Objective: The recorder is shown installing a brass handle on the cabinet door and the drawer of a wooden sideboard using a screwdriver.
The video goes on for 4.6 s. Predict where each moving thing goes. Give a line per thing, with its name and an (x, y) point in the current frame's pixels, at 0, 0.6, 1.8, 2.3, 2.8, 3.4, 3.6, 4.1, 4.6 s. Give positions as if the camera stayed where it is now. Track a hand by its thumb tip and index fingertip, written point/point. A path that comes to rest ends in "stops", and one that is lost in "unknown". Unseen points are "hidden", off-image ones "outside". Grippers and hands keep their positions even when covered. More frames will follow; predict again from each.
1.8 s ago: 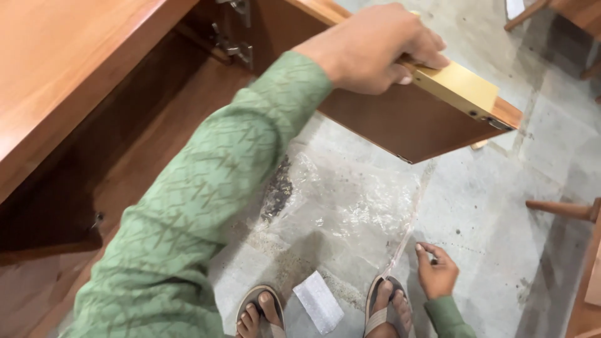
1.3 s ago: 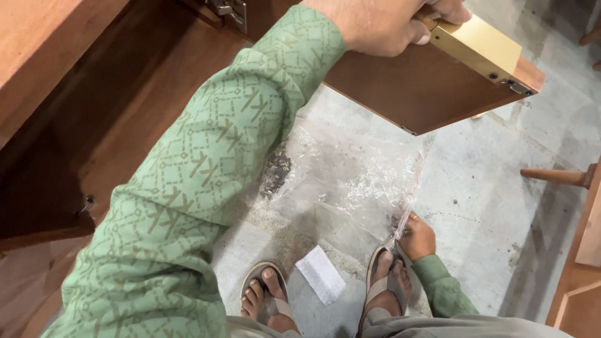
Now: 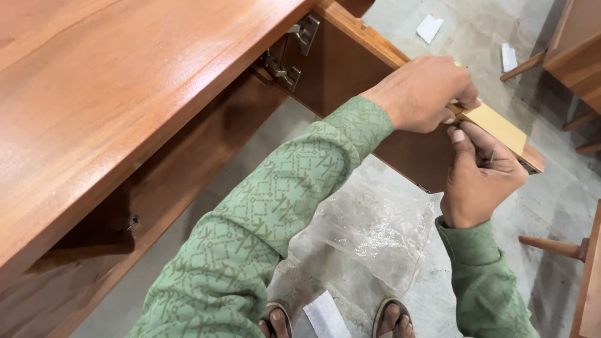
brass handle: (496, 127) (489, 126) (484, 138) (486, 137) (491, 139) (482, 135) (480, 144) (483, 140) (488, 140)
metal hex key: (491, 159) (479, 153) hidden hidden (484, 167) (486, 160) (486, 161) hidden hidden
small dark screw: (456, 124) (445, 119) hidden hidden hidden hidden (454, 129) stops
left hand: (447, 117)/(471, 102) (445, 115)/(466, 102) (443, 124)/(469, 117) (438, 121)/(471, 115) (439, 121)/(471, 117) (437, 121)/(469, 116) (437, 120)/(467, 115) (439, 118)/(472, 113) (431, 121)/(466, 112)
right hand: (459, 133)/(463, 124) (453, 129)/(456, 123) (468, 151)/(460, 134) (449, 147)/(462, 132) (452, 145)/(461, 133) (455, 139)/(467, 142) (448, 141)/(468, 135) (458, 160)/(483, 154) (459, 198)/(437, 186)

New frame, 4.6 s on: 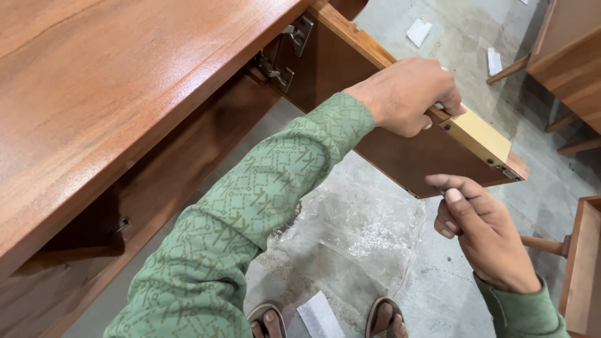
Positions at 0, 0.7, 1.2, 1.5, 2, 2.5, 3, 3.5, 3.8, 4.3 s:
wooden cabinet door: (394, 139) (390, 138) (384, 143) (383, 143) (383, 144) (379, 146) (383, 149) stops
metal hex key: hidden (415, 198) (450, 168) (439, 150) (430, 147) (427, 154) (438, 153) (436, 148) (440, 147) (438, 159)
left hand: (422, 119)/(455, 109) (420, 119)/(449, 107) (415, 124)/(448, 109) (412, 129)/(449, 111) (410, 131)/(447, 112) (406, 167)/(448, 111) (423, 148)/(452, 117) (437, 140)/(450, 123) stops
right hand: (452, 194)/(430, 183) (421, 202)/(403, 193) (443, 176)/(441, 171) (432, 167)/(427, 161) (424, 166)/(422, 157) (428, 160)/(437, 147) (431, 160)/(441, 168) (434, 160)/(415, 163) (439, 156)/(444, 157) (442, 163)/(429, 161)

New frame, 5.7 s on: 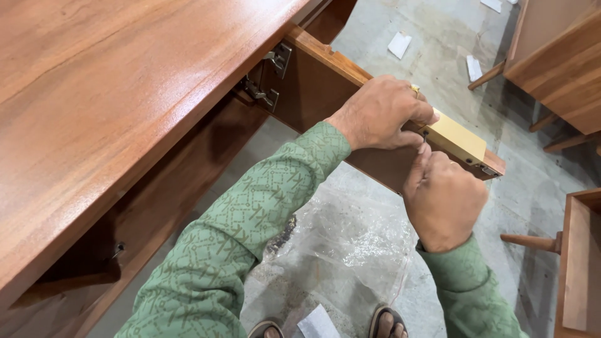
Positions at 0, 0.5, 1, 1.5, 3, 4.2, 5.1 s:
wooden cabinet door: (371, 154) (373, 156) (394, 148) (390, 150) (360, 144) (358, 146) (353, 146)
brass handle: (454, 137) (453, 138) (470, 134) (440, 142) (423, 134) stops
metal hex key: (424, 144) (421, 153) (434, 156) (480, 217) (438, 162) (423, 171) (409, 173)
small dark screw: (425, 133) (422, 133) (395, 148) stops
small dark screw: (469, 161) (469, 161) (469, 161) (469, 161) (436, 158) (437, 162) (432, 166)
left hand: (421, 145)/(430, 120) (417, 141)/(427, 119) (426, 138)/(442, 114) (432, 142)/(410, 119) (417, 144)/(400, 131) stops
right hand: (423, 147)/(426, 170) (428, 157)/(409, 160) (422, 165)/(434, 164) (478, 218)/(485, 210) (440, 164)/(443, 163) (439, 164)/(456, 181) (439, 168)/(427, 175)

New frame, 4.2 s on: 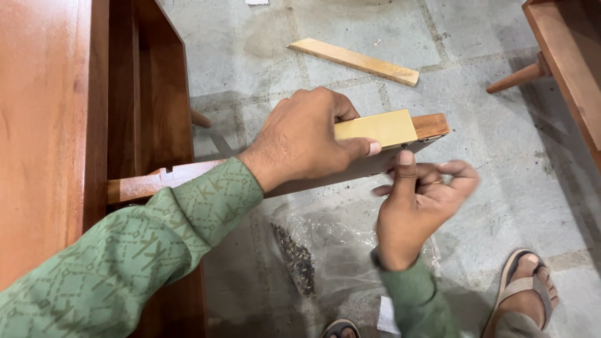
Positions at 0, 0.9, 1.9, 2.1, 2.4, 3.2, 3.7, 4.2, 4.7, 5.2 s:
wooden cabinet door: (300, 183) (296, 181) (290, 178) (290, 178) (293, 181) (291, 183) (291, 183) (291, 183) (291, 181) (282, 181)
metal hex key: (393, 169) (377, 168) (384, 171) (391, 166) (411, 157) (365, 184) (349, 168) (345, 168) (347, 168) (340, 169)
left hand: (371, 153)/(345, 139) (368, 152)/(343, 134) (359, 153)/(355, 145) (358, 150)/(355, 141) (358, 153)/(355, 145) (350, 147)/(350, 139) (350, 146)/(350, 138) (350, 146)/(349, 138) (351, 146)/(351, 138) (344, 146)/(347, 137)
right hand: (407, 155)/(436, 163) (409, 149)/(399, 159) (368, 169)/(402, 166) (368, 158)/(402, 162) (365, 168)/(411, 156) (381, 173)/(385, 165) (353, 173)/(357, 166) (351, 170)/(350, 166) (348, 169)/(352, 167) (343, 169)/(351, 173)

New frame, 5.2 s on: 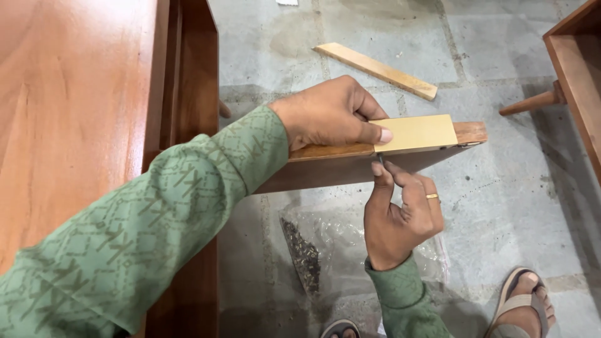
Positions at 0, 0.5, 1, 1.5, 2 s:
brass handle: (414, 132) (423, 137) (425, 137) stops
metal hex key: (381, 161) (366, 179) (368, 179) (369, 175) (357, 197)
small dark screw: (379, 154) (389, 157) (392, 156) stops
left hand: (388, 140)/(388, 132) (398, 144)/(396, 135) (402, 145)/(399, 135) (403, 142)/(399, 133) (406, 137)/(404, 128)
right hand: (384, 162)/(393, 167) (394, 166)/(394, 174) (398, 166)/(369, 176) (402, 161)/(371, 170) (374, 185)/(367, 185)

